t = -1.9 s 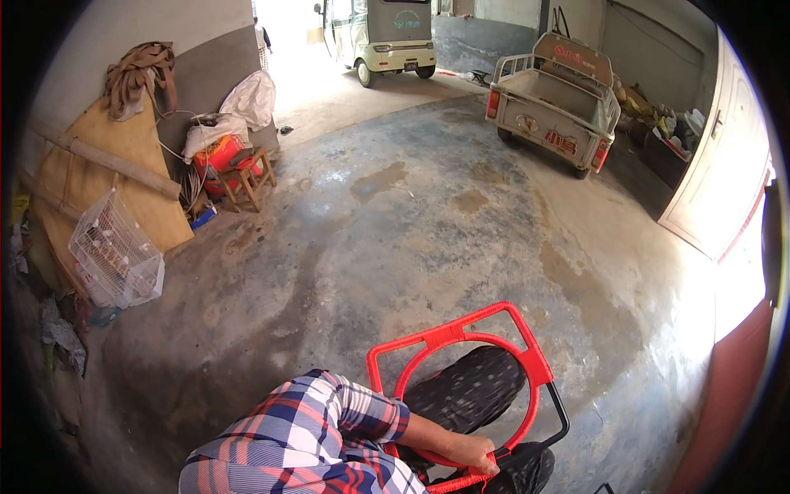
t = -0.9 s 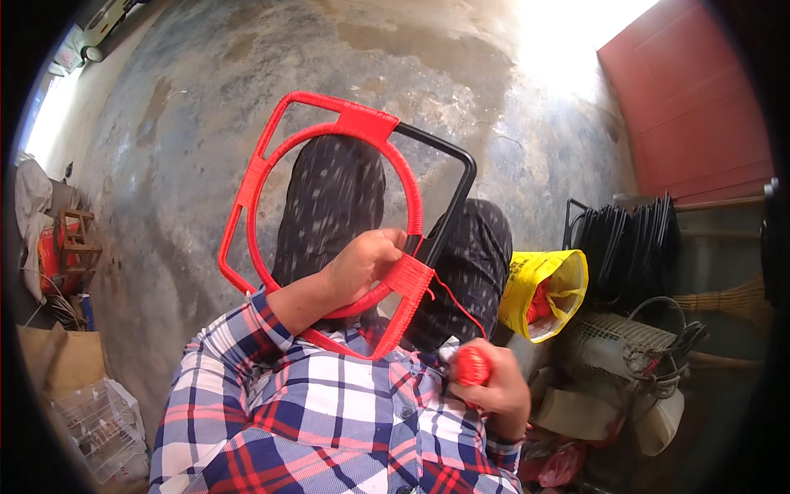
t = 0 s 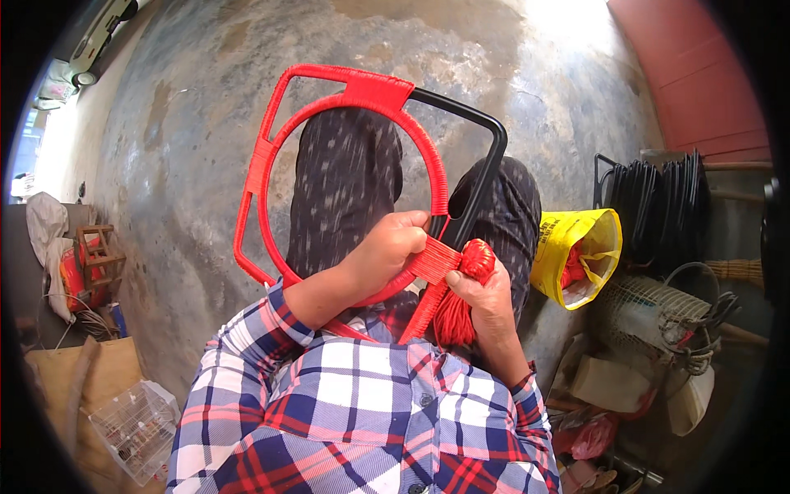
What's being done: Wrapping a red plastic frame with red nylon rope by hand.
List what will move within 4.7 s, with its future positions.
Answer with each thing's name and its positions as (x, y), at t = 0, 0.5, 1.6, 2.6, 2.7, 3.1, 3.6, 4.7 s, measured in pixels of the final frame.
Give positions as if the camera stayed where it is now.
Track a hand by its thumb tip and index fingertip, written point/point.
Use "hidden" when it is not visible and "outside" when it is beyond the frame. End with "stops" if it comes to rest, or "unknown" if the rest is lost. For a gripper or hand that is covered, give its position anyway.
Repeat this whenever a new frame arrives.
bundle of red nylon rope: (462, 296) (467, 294) (578, 301) (420, 189) (414, 185) (405, 174) (417, 191) (524, 284)
left hand: (419, 245)/(445, 242) (420, 236)/(422, 243) (450, 243)/(465, 245) (426, 219)/(442, 215) (421, 213)/(436, 212) (407, 194)/(422, 193) (431, 226)/(448, 213) (441, 241)/(454, 232)
right hand: (447, 272)/(459, 254) (458, 270)/(467, 259) (603, 274)/(599, 252) (470, 257)/(471, 238) (478, 248)/(479, 232) (474, 277)/(478, 267) (511, 243)/(526, 220) (578, 285)/(547, 244)

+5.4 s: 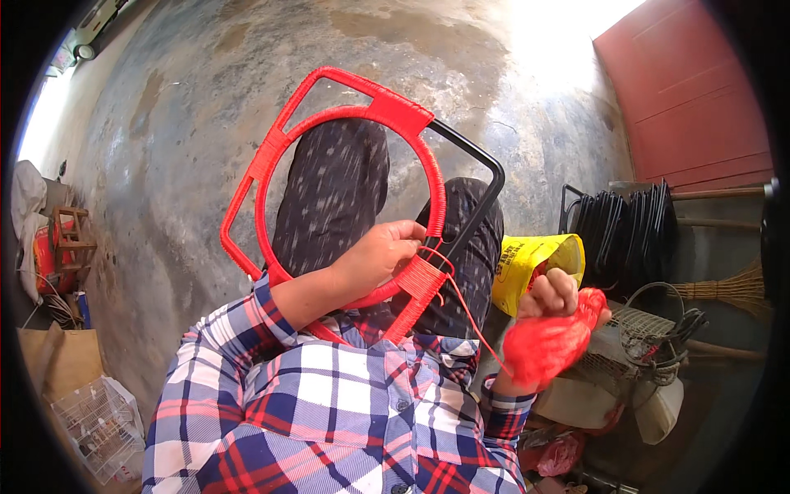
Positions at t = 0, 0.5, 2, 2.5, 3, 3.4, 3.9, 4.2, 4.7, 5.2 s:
bundle of red nylon rope: (552, 340) (468, 309) (438, 314) (410, 206) (395, 200) (467, 298) (548, 328) (486, 313) (481, 338) (517, 285)
left hand: (422, 245)/(435, 247) (420, 260)/(426, 254) (418, 230)/(441, 242) (412, 258)/(427, 241) (425, 274)/(432, 245) (412, 227)/(410, 203) (414, 215)/(439, 224) (407, 242)/(439, 236) (405, 248)/(433, 244) (406, 230)/(424, 228)
right hand: (612, 316)/(580, 309) (474, 289)/(474, 274) (461, 286)/(466, 228) (431, 257)/(438, 207) (412, 254)/(420, 200) (483, 295)/(495, 285) (577, 309)/(570, 281) (481, 294)/(480, 274) (477, 317)/(486, 319) (518, 263)/(534, 253)

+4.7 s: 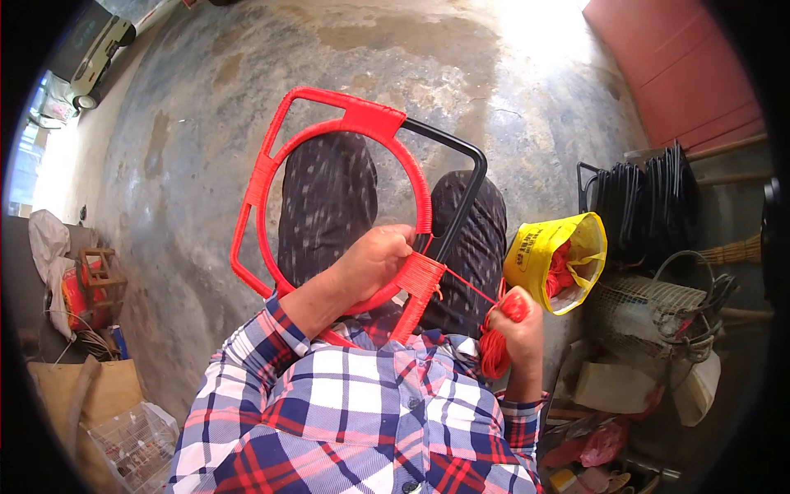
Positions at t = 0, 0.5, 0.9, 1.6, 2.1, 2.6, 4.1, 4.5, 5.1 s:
bundle of red nylon rope: (500, 333) (529, 275) (437, 226) (466, 237) (579, 318) (482, 311) (409, 224) (485, 235) (612, 310)
left hand: (407, 252)/(436, 244) (408, 234)/(427, 229) (403, 226)/(413, 208) (414, 250)/(428, 234) (415, 244)/(429, 236) (423, 257)/(429, 252) (397, 221)/(397, 210) (415, 275)/(415, 238) (409, 213)/(433, 213)
right hand: (494, 312)/(503, 313) (528, 252)/(543, 240) (465, 234)/(478, 213) (492, 261)/(490, 238) (610, 285)/(591, 271) (471, 277)/(483, 261) (478, 249)/(492, 209) (478, 261)/(495, 221) (641, 299)/(629, 281)

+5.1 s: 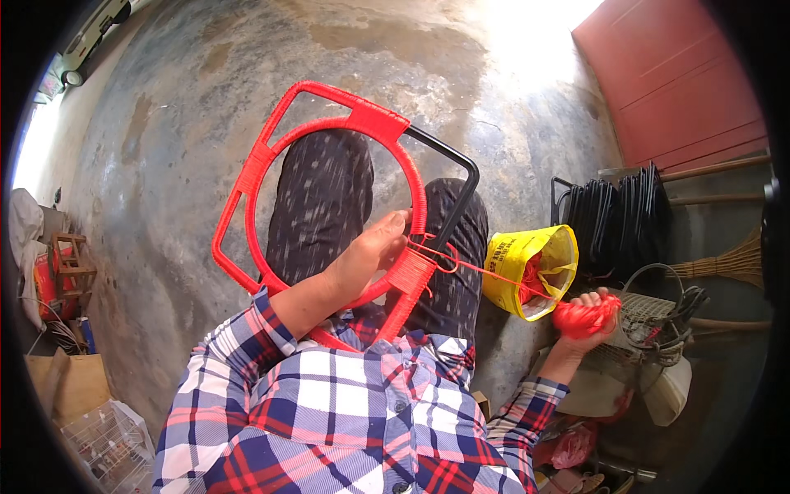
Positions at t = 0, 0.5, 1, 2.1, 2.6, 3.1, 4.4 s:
bundle of red nylon rope: (585, 316) (488, 305) (480, 330) (388, 209) (481, 257) (487, 302) (622, 346)
left hand: (400, 216)/(420, 217) (395, 245)/(425, 239) (397, 252)/(421, 245) (397, 236)/(407, 220) (404, 247)/(416, 241) (415, 252)/(426, 242) (405, 228)/(424, 239)
right hand: (613, 306)/(602, 290) (486, 288)/(486, 284) (489, 310)/(490, 309) (441, 264)/(451, 244) (517, 277)/(510, 250) (507, 291)/(507, 260) (641, 342)/(638, 327)

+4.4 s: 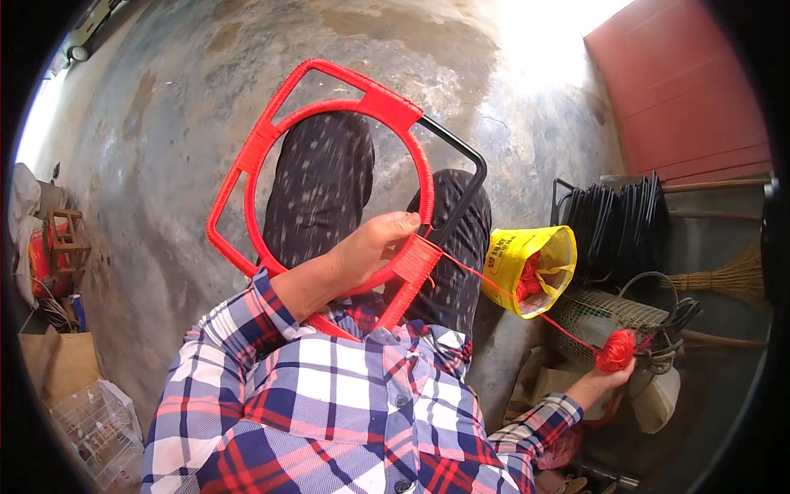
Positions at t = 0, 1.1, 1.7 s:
red and black frame with inner ring: (342, 199) (359, 193) (346, 197)
bundle of red nylon rope: (616, 351) (432, 223) (572, 313)
left hand: (413, 217)/(431, 228) (428, 270)/(428, 217) (407, 205)/(421, 213)
right hand: (635, 348)/(632, 333) (426, 248)/(444, 206) (597, 312)/(582, 290)

